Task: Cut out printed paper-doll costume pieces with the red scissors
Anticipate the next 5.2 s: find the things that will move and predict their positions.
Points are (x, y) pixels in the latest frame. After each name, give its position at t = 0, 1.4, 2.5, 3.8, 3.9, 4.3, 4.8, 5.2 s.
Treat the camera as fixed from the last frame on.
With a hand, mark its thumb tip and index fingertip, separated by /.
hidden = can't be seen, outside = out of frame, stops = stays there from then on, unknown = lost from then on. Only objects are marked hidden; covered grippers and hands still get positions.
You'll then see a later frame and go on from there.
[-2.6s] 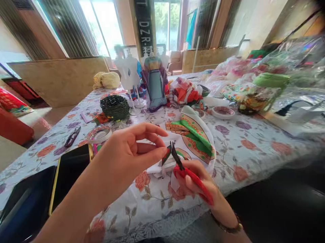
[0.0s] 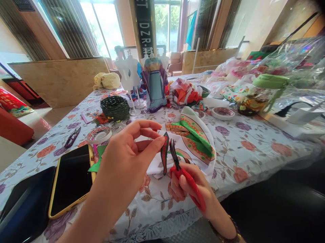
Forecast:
red-handled scissors: (182, 173) hidden (181, 175) (184, 164) (184, 163) (184, 164) (186, 163) (192, 162)
small red and green striped cutout: (165, 153) (165, 153) (165, 152) hidden hidden hidden hidden (117, 154)
left hand: (168, 137)/(161, 131) (165, 133)/(158, 127) (164, 132)/(157, 126) (162, 188)/(171, 184) (160, 194)/(171, 195) outside (126, 196)/(147, 180) (123, 170)/(129, 168)

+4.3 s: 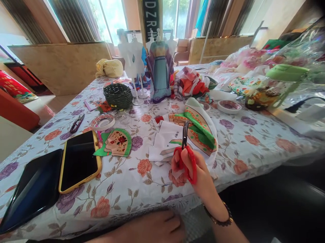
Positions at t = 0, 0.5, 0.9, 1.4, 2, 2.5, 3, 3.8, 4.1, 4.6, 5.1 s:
red-handled scissors: (184, 153) (186, 152) (192, 150) (214, 146) (209, 147) (194, 141) (199, 141) (191, 146) (190, 142) (207, 132) (187, 128)
white sheet printed with costume pieces: (187, 133) (187, 133) (187, 133) (186, 132) (182, 130) (176, 130) (178, 130) (175, 133) (173, 135) (175, 139) (172, 140)
left hand: (178, 240)/(173, 236) (127, 178)/(147, 165) (124, 156)/(130, 154) (165, 163)/(162, 145) (144, 136)/(151, 139) (161, 168)/(165, 169) (170, 184)/(174, 184) (153, 140)/(154, 148) (149, 138)/(147, 151) (159, 161)/(146, 176) (166, 155)/(172, 148)
right hand: (179, 148)/(178, 166) (182, 147)/(177, 165) (189, 147)/(180, 162) (215, 139)/(202, 151) (196, 143)/(191, 158) (178, 145)/(179, 143) (177, 146)/(186, 145) (174, 149)/(183, 155) (174, 147)/(180, 153) (181, 136)/(190, 136) (174, 137)/(181, 138)

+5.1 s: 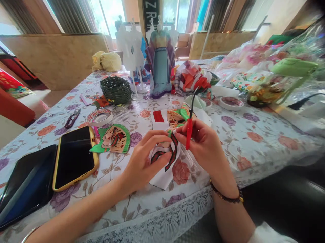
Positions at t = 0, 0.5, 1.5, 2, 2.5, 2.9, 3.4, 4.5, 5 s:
red-handled scissors: (190, 123) (186, 128) (189, 143) (193, 141) (192, 144) (194, 142) (194, 141) (199, 147) (198, 151)
left hand: (167, 151)/(174, 144) (150, 140)/(160, 141) (155, 154)/(161, 144) (166, 155)/(171, 156) (162, 147)/(165, 151) (174, 160)/(177, 154) (165, 152)/(172, 154) (158, 146)/(168, 151) (160, 145)/(169, 150)
right hand: (176, 133)/(183, 134) (168, 136)/(173, 141) (171, 156)/(182, 153) (173, 155)/(183, 152) (173, 156)/(183, 156) (174, 155)/(185, 155) (176, 154)/(186, 156) (201, 147)/(212, 143) (201, 150)/(211, 144)

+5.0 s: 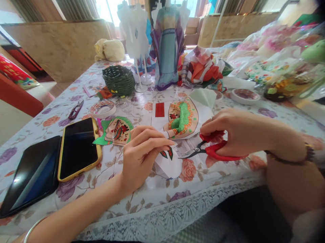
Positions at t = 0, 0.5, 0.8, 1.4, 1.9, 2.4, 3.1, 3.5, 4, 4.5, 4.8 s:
red-handled scissors: (206, 147) (204, 147) (204, 146) (203, 150) (201, 152) (200, 153) (192, 150) (190, 153) (190, 157) (193, 156) (196, 156)
white sheet printed with costume pieces: (177, 129) (176, 128) (176, 128) (175, 126) (175, 121) (176, 123) stops
left hand: (165, 140)/(175, 145) (165, 139)/(174, 143) (165, 139)/(174, 143) (165, 138)/(173, 140) (177, 151)/(174, 141) (170, 143)/(174, 146) (166, 141)/(163, 146) (159, 136)/(166, 138) (164, 142)/(172, 136) (165, 142)/(170, 134) (166, 141)/(171, 139)
right hand: (209, 146)/(222, 140) (206, 147)/(219, 141) (206, 146)/(220, 140) (205, 150)/(219, 146) (202, 154)/(215, 150) (203, 153)/(212, 151) (194, 151)/(207, 153) (194, 151)/(204, 155) (191, 161)/(203, 160) (192, 159)/(207, 158) (188, 165)/(213, 162)

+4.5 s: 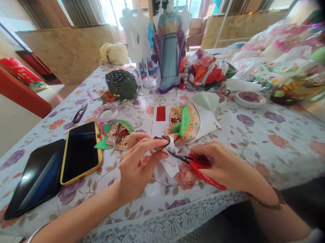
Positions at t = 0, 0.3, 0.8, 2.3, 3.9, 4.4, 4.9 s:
red-handled scissors: (194, 163) (197, 164) (197, 165) (195, 169) (196, 178) (199, 181) (201, 183)
left hand: (165, 149)/(169, 142) (165, 149)/(170, 147) (161, 148)/(164, 153) (168, 159)/(160, 153) (152, 146)/(159, 155) (152, 148)/(160, 155) (155, 150)/(161, 156)
right hand: (192, 166)/(208, 166) (188, 173)/(214, 171) (186, 178)/(210, 173) (179, 181)/(210, 176) (180, 189)/(192, 193) (182, 190)/(199, 200) (185, 195)/(198, 201)

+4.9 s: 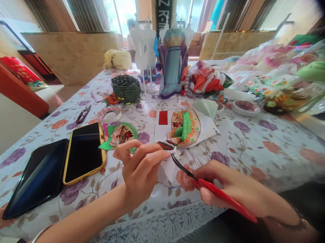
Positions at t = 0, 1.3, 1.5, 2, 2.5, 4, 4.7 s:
red-handled scissors: (204, 183) (197, 183) (197, 183) (199, 183) (197, 185) (200, 187) (197, 181)
left hand: (161, 150)/(168, 156) (160, 151)/(166, 158) (160, 152)/(167, 158) (160, 153)/(166, 159) (160, 152)/(166, 159) (158, 152)/(165, 157) (166, 156)/(167, 147)
right hand: (191, 192)/(201, 201) (182, 195)/(202, 201) (183, 195)/(200, 203) (189, 196)/(209, 203) (184, 197)/(208, 203) (195, 186)/(212, 211) (192, 172)/(212, 211)

